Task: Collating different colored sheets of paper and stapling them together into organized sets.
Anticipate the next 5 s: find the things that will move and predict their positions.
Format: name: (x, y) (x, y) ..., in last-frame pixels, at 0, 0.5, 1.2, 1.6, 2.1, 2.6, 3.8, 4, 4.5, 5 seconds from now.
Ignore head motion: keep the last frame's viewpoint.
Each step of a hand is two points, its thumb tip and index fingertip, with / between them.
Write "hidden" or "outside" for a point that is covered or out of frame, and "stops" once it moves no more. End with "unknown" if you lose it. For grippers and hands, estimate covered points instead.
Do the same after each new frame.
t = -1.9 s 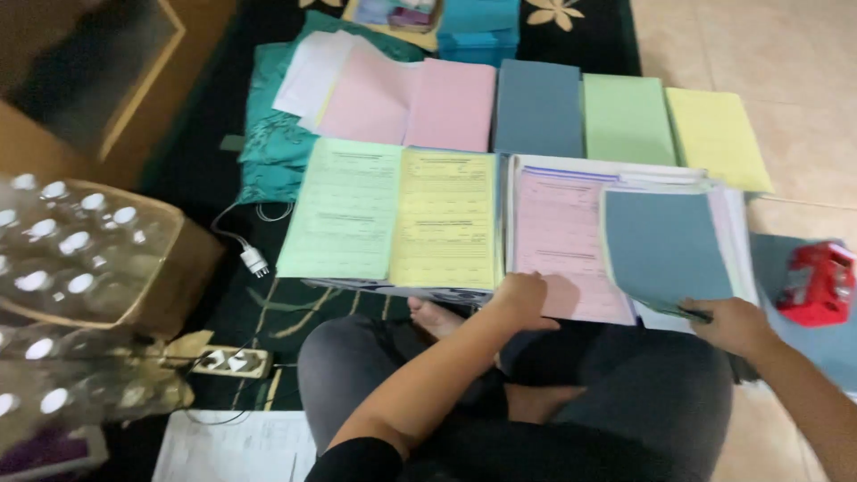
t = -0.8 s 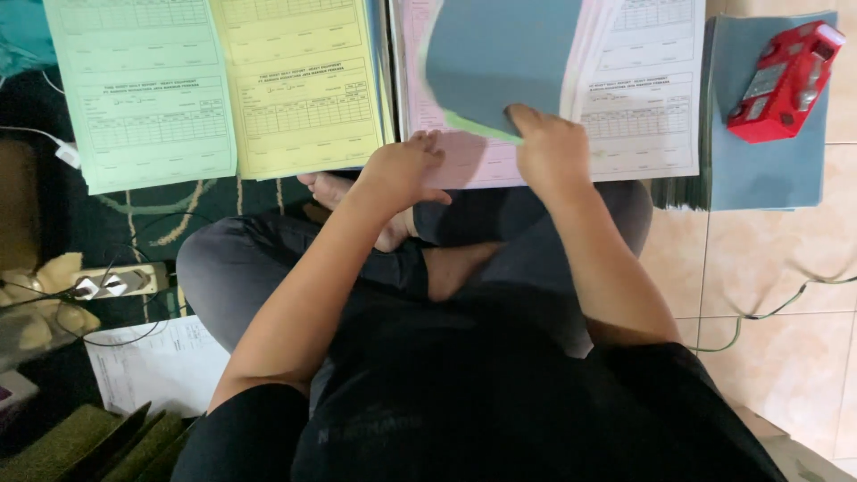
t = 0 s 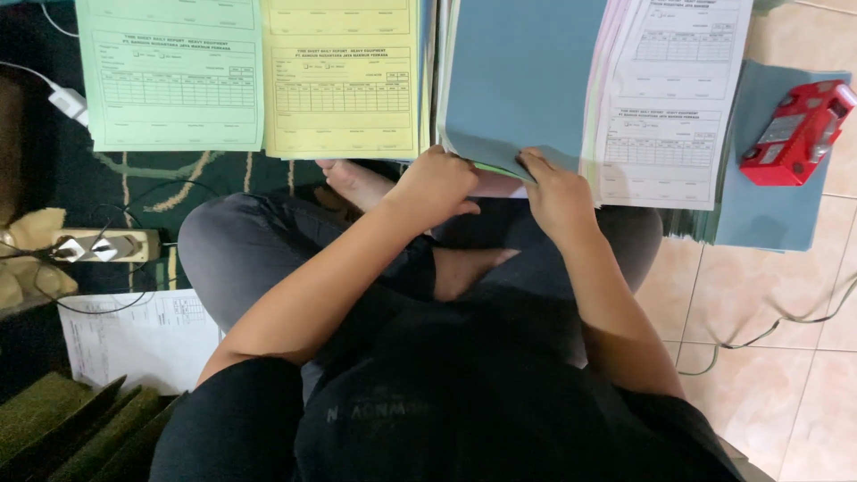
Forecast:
blue-covered stack of collated sheets: (522, 78) (526, 84) outside (304, 34) (342, 7) outside outside (704, 38) (775, 106) (802, 125)
left hand: (468, 204)/(461, 185) (489, 153)/(475, 165) (264, 171)/(267, 147) (274, 157)/(271, 153) (230, 121)/(234, 113) (128, 131)/(129, 125) (346, 202)/(346, 187) (569, 220)/(586, 206) (665, 222)/(649, 191) (666, 201)/(648, 198)
right hand: (524, 176)/(519, 155) (517, 178)/(522, 147) (480, 47)/(467, 13) (334, 132)/(331, 121) (372, 121)/(390, 112) (182, 56)/(173, 56) (411, 10)/(445, 9) (847, 56)/outside (743, 209)/(734, 193) (744, 227)/(738, 202)

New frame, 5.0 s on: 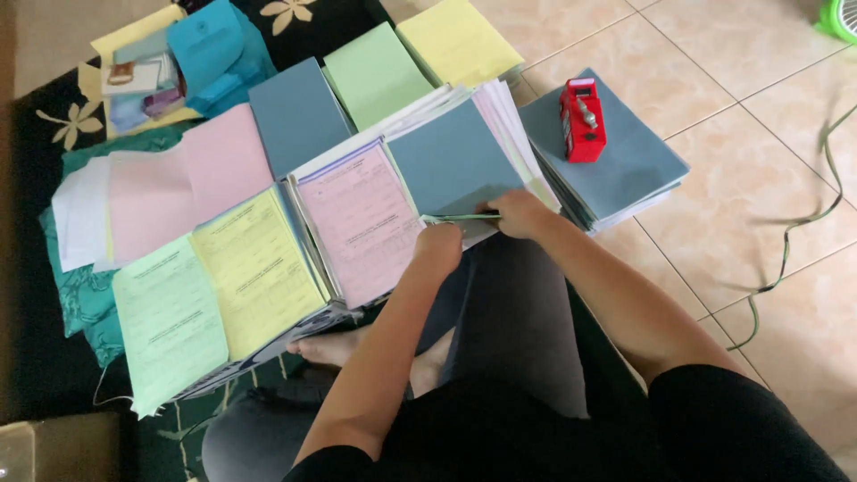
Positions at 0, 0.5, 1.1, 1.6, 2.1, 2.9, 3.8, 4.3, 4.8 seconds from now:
blue-covered stack of collated sheets: (458, 158) (446, 167) (442, 166) (338, 225) (327, 231) (328, 235) (322, 238) (325, 233) (214, 235)
left hand: (457, 240)/(450, 245) (450, 250)/(451, 247) (406, 254)/(403, 249) (368, 307)/(358, 299) (369, 301)/(360, 300) (362, 307)/(356, 308) (360, 307)/(354, 309) (332, 286)/(328, 295) (254, 363)/(252, 345)
right hand: (497, 221)/(488, 210) (478, 222)/(493, 220) (482, 212)/(487, 201) (381, 263)/(372, 265) (369, 281)/(378, 273) (374, 282)/(378, 274) (360, 287)/(360, 279) (364, 285)/(374, 275) (260, 254)/(250, 249)

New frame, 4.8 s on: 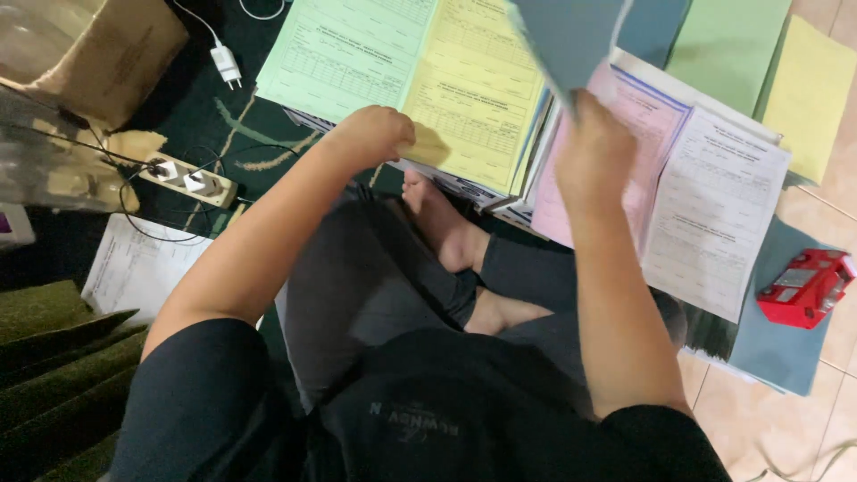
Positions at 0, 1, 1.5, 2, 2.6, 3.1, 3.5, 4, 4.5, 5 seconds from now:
blue-covered stack of collated sheets: (569, 40) (504, 55) (367, 16) (369, 25) (404, 31) outside (765, 259) (808, 219) (656, 190) (649, 178)
left hand: (392, 159)/(406, 143) (349, 110)/(354, 74) (297, 107)/(298, 92) (293, 103)/(297, 91) (345, 63)/(344, 46) (680, 326)/(674, 308) (691, 309)/(674, 311) (575, 282)/(585, 257) (570, 259)/(567, 252) (610, 254)/(603, 251)
right hand: (572, 117)/(572, 99) (529, 103)/(539, 91) (363, 93)/(355, 89) (364, 105)/(357, 96) (399, 76)/(413, 77) outside (713, 339)/(721, 315) (804, 286)/(817, 263) (618, 273)/(627, 259) (620, 274)/(631, 260)

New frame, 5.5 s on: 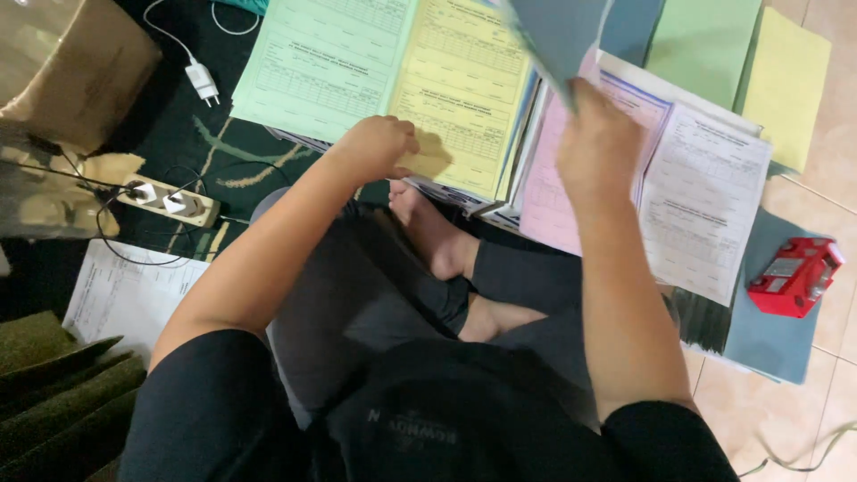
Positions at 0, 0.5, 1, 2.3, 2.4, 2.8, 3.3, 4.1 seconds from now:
blue-covered stack of collated sheets: (560, 37) (465, 86) (500, 25) (806, 231) (762, 232) (745, 237) (737, 221) (613, 152)
left hand: (400, 170)/(404, 154) (406, 162)/(397, 164) (310, 124)/(307, 83) (660, 298)/(662, 279) (649, 298)/(649, 277) (659, 296)/(649, 278) (666, 269)/(661, 275) (536, 255)/(531, 237)
right hand: (572, 114)/(571, 95) (449, 170)/(453, 160) (515, 58)/(524, 34) (850, 277)/(832, 245) (769, 288)/(754, 268) (723, 309)/(724, 293) (701, 308)/(711, 289) (608, 233)/(598, 216)

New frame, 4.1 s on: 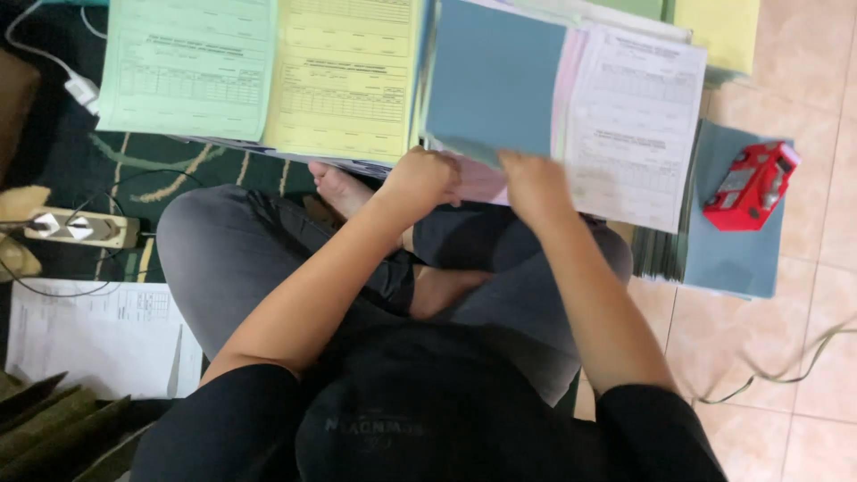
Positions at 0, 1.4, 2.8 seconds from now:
blue-covered stack of collated sheets: (498, 83) (361, 60) (181, 29)
left hand: (455, 204)/(446, 188) (320, 158)/(318, 164) (160, 156)/(157, 150)
right hand: (515, 166)/(503, 151) (373, 153)/(366, 136) (209, 145)/(222, 127)

